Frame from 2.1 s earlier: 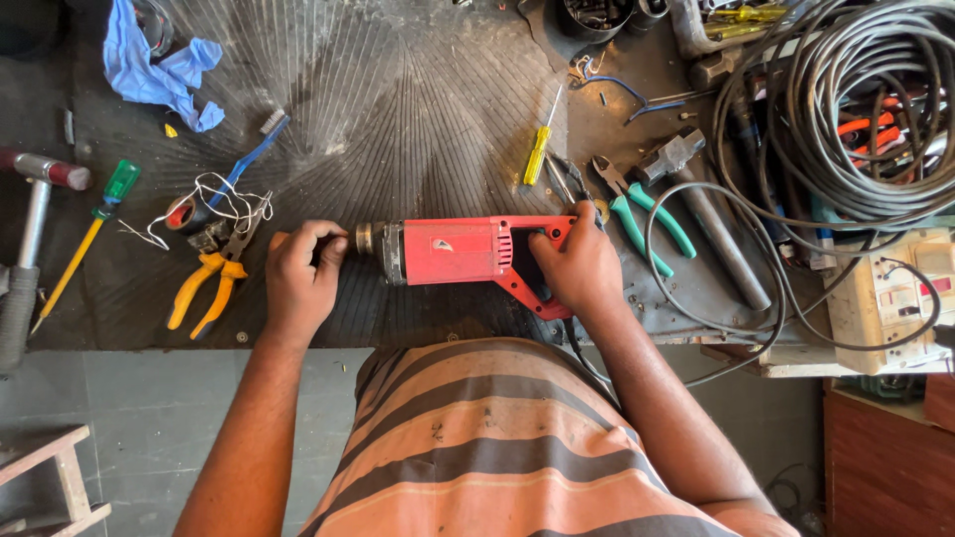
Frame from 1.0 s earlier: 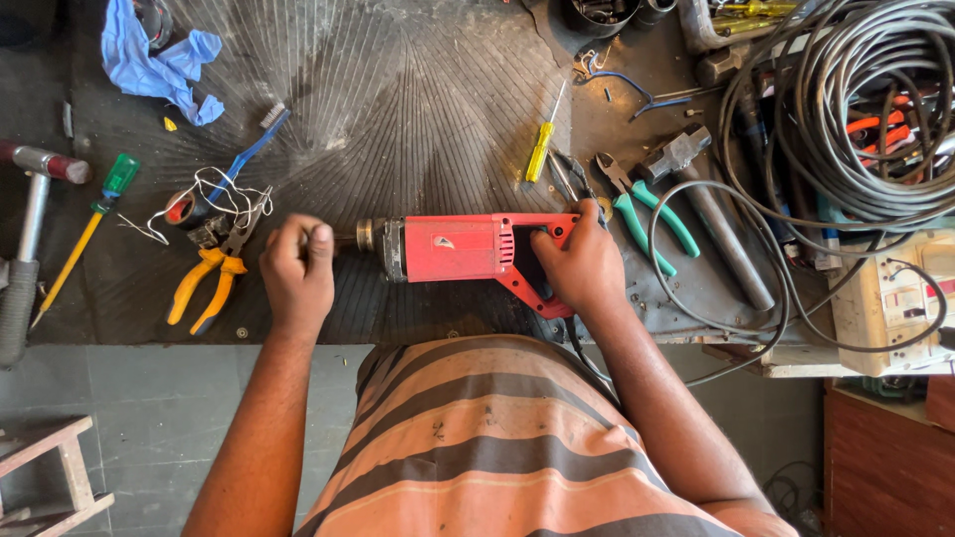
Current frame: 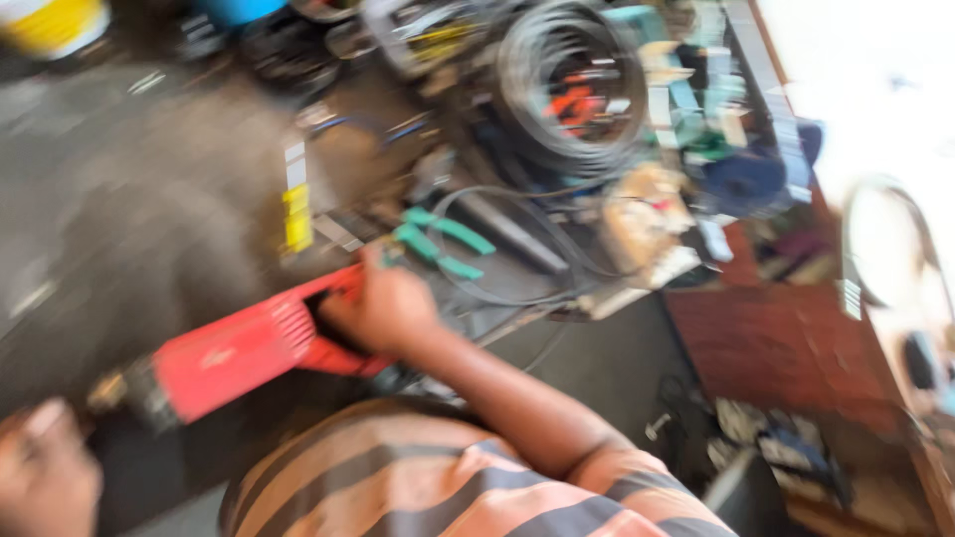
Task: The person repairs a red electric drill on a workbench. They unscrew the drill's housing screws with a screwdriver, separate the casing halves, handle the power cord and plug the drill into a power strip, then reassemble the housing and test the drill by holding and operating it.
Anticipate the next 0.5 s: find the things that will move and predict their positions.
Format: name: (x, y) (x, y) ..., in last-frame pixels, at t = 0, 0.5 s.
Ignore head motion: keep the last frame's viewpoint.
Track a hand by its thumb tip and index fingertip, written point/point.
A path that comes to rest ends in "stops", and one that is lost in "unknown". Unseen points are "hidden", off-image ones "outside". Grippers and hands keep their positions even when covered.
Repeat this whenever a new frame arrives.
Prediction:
left hand: (77, 390)/(76, 411) (81, 356)/(69, 358)

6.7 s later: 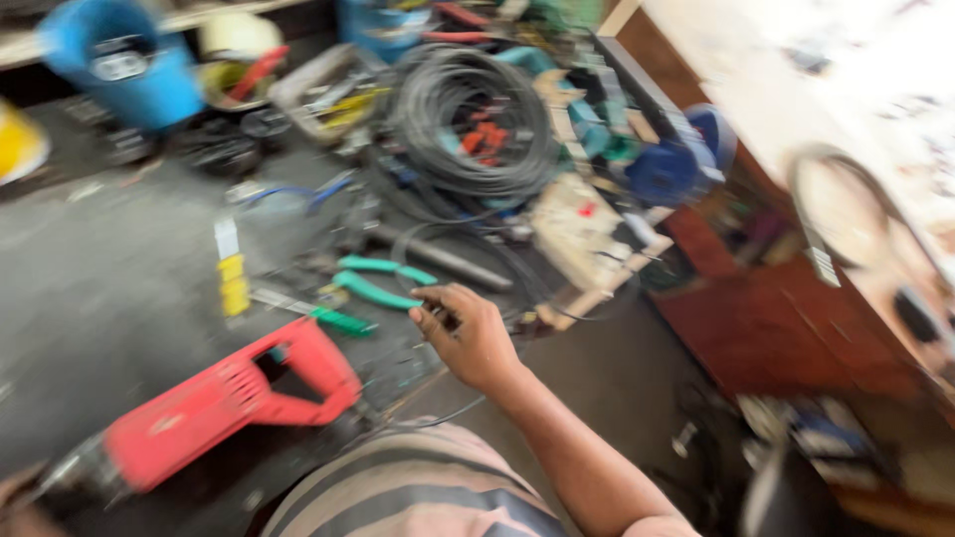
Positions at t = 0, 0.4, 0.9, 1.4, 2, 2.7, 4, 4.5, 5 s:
red electric drill: hidden (184, 420) (152, 458) (143, 469) (126, 482) (133, 466) (100, 440) stops
right hand: (418, 314)/(421, 292) (272, 375)/(305, 328) (234, 393)/(285, 375) (236, 398)/(281, 380) (219, 408)/(266, 390) (211, 402)/(261, 393) (148, 429)/(182, 432) (156, 420)/(187, 423) (156, 422)/(189, 425)

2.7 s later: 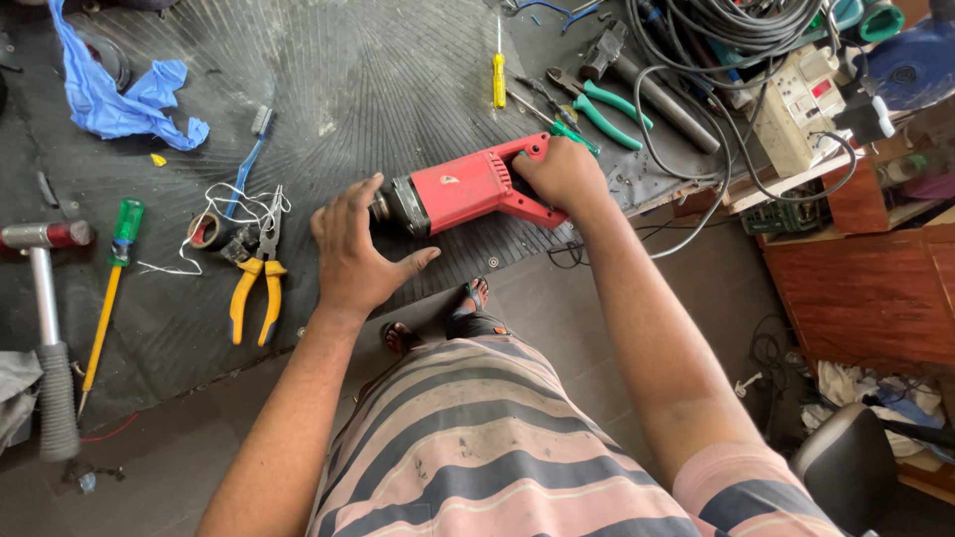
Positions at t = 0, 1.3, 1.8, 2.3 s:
red electric drill: (466, 188) (455, 157) stops
left hand: (439, 257)/(375, 178) (398, 217)/(310, 163) (381, 206)/(320, 162) (387, 210)/(340, 169)
right hand: (515, 159)/(539, 167) (489, 157)/(515, 166) (492, 154)/(518, 160) (493, 154)/(523, 160)

